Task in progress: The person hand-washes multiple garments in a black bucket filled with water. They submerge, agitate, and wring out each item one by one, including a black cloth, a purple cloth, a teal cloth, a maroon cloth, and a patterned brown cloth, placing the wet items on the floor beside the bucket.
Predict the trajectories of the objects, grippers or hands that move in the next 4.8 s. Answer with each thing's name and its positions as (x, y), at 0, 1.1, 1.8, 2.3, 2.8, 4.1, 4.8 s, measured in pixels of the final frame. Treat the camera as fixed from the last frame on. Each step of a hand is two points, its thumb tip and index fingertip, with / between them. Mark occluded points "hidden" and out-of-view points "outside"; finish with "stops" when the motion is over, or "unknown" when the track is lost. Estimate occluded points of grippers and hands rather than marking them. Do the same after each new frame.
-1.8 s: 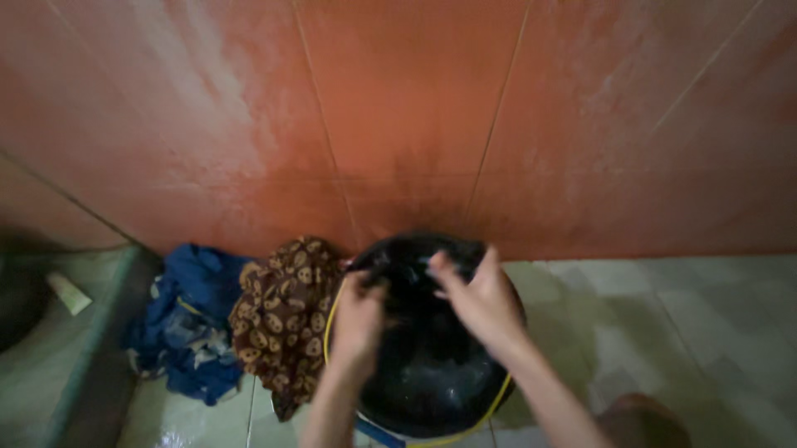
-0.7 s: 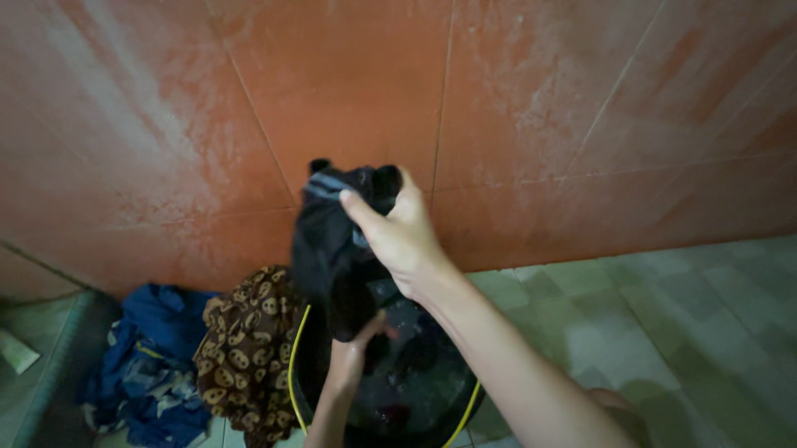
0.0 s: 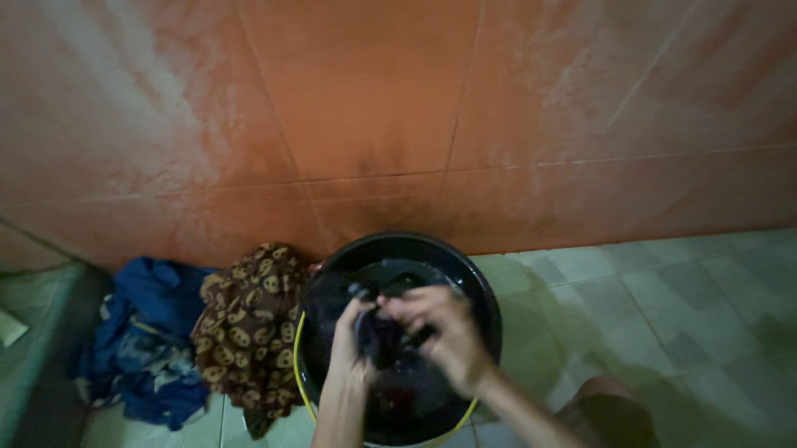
black garment with grey stripes: (374, 326) (403, 286) (376, 306) outside outside stops
dark charcoal garment: hidden hidden hidden hidden hidden (413, 304) (415, 263)
left hand: (362, 299)/(378, 295) (413, 329)/(417, 302) (370, 320)/(358, 294) outside (277, 380)/(269, 354) (354, 344)/(344, 317) (462, 353)/(375, 314)
right hand: (419, 345)/(400, 314) (401, 276)/(394, 258) (404, 306)/(380, 267) (222, 435)/(179, 428) (396, 309)/(409, 291) (461, 243)/(451, 245) (453, 197)/(422, 203)

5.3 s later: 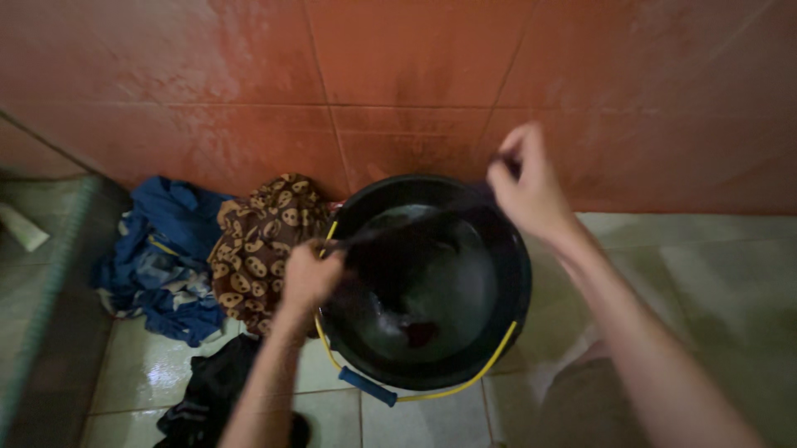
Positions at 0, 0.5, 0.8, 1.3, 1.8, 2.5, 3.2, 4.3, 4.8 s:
dark charcoal garment: (398, 249) (409, 295) (394, 285) (417, 284) (415, 245) hidden hidden hidden hidden
left hand: (339, 250)/(336, 247) (396, 310)/(396, 293) (389, 327)/(385, 320) (368, 284)/(361, 263) (371, 233)/(360, 212) unknown
right hand: (493, 158)/(503, 144) (424, 314)/(424, 313) (417, 332)/(413, 318) (453, 239)/(444, 245) (479, 255)/(478, 244) unknown

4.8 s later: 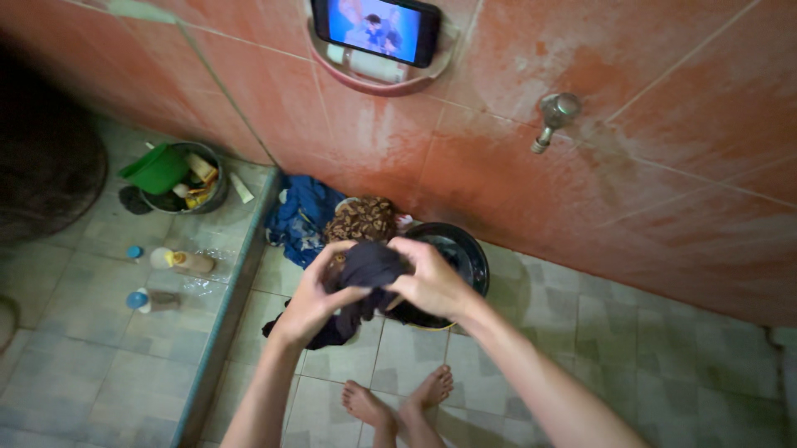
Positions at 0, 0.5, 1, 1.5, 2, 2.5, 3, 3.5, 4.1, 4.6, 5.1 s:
dark charcoal garment: (367, 276) (308, 259) (301, 324) (308, 377) (338, 350) (306, 321) (301, 330) stops
long black cloth: hidden hidden hidden hidden hidden hidden hidden (452, 252) (452, 252) (443, 258) (433, 269)
left hand: (369, 295)/(362, 251) (333, 321)/(336, 302) (302, 302)/(324, 299) (340, 370)/(354, 370) (361, 343)/(326, 307) (297, 329)/(294, 301) (263, 405)/(235, 330) (322, 372)/(310, 347) (414, 297)/(408, 282) (409, 285)/(410, 276) (419, 294)/(433, 257)
right hand: (377, 282)/(373, 267) (327, 242)/(309, 209) (352, 349)/(311, 332) (329, 331)/(326, 324) (348, 308)/(349, 306) (327, 341)/(312, 294) (372, 343)/(371, 319) (450, 349)/(450, 342) (471, 311)/(472, 308) (447, 267)/(453, 249) (431, 273)/(430, 265)

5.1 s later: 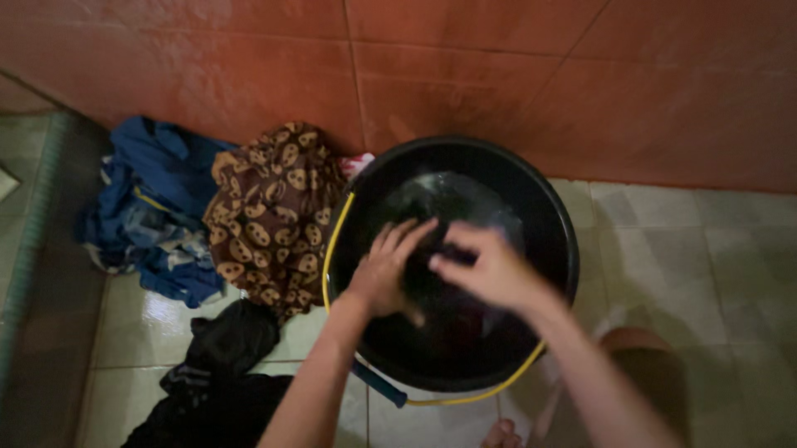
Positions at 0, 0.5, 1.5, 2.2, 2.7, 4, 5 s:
long black cloth: (442, 261) (430, 251) (605, 77) (624, 120) (424, 326) (433, 311) (442, 263)
left hand: (417, 316)/(432, 220) (411, 286)/(398, 257) (429, 273)/(419, 260) (432, 256)/(431, 277) (395, 210)/(409, 211) (394, 239)/(440, 242) (467, 279)/(435, 271)
right hand: (436, 267)/(429, 245) (436, 289)/(429, 283) outside outside (475, 372)/(449, 361) (388, 259)/(420, 215) (448, 241)/(445, 230)

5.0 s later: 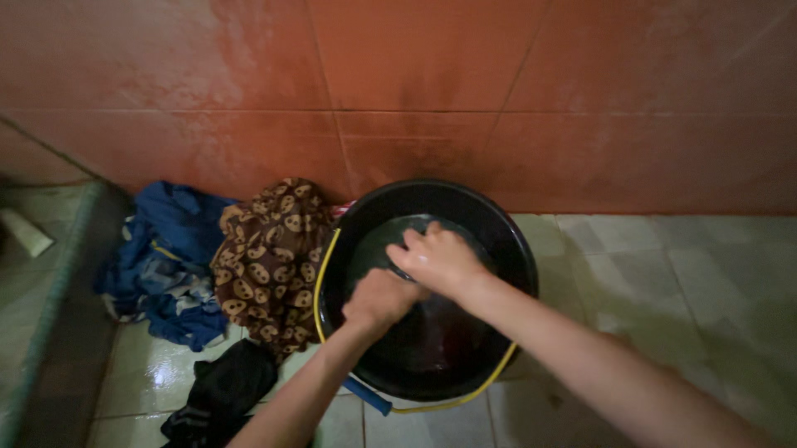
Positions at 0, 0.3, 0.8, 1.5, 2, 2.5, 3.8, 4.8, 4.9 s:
long black cloth: (405, 276) (367, 273) (134, 365) (186, 424) stops
purple underwear: hidden hidden hidden (408, 263) (442, 233) (425, 232) (469, 138) (434, 290) (432, 282)
left hand: (429, 292)/(406, 292) (394, 272)/(365, 265) (179, 364)/(150, 386) (328, 272)/(307, 230) (387, 243)/(378, 232) (357, 263)/(355, 237) (415, 295)/(411, 298) (439, 302)/(450, 329) (423, 286)/(439, 319)
right hand: (413, 263)/(410, 254) (390, 248)/(370, 230) (445, 277)/(460, 246) (392, 247)/(386, 250) (463, 153)/(455, 146) (468, 192)/(479, 195) (521, 14)/(507, 24) (450, 226)/(413, 252) (437, 212)/(422, 234)

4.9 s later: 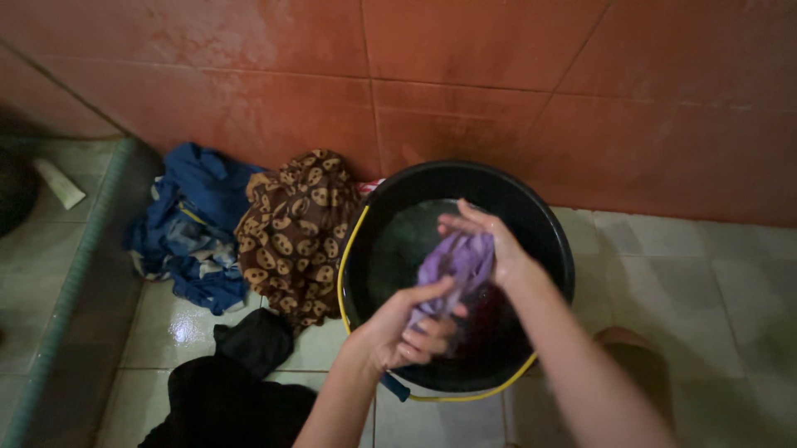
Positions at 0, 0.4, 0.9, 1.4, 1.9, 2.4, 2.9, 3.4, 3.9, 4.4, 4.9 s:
purple underwear: (453, 274) (404, 291) (419, 298) (330, 292) (245, 286) (254, 332) (265, 382) stops
teal bra: hidden hidden hidden hidden (481, 254) (458, 264) (458, 280) (432, 205) (399, 309) (431, 255) (458, 209)
left hand: (445, 279)/(459, 313) (407, 266)/(431, 263) (442, 331)/(429, 324) (424, 294)/(408, 274) (283, 290)/(258, 283) (242, 322)/(195, 337) (411, 303)/(395, 248) (419, 259)/(406, 245) (405, 239)/(411, 276) (437, 324)/(395, 224) (441, 314)/(441, 315)
right hand: (462, 200)/(443, 222) (429, 262)/(417, 243) (427, 317)/(388, 285) (433, 286)/(425, 275) (478, 268)/(486, 241) (476, 215)/(476, 218) (461, 283)/(464, 273) (491, 189)/(473, 183) (457, 342)/(441, 239) (436, 258)/(429, 235) (478, 185)/(475, 171)

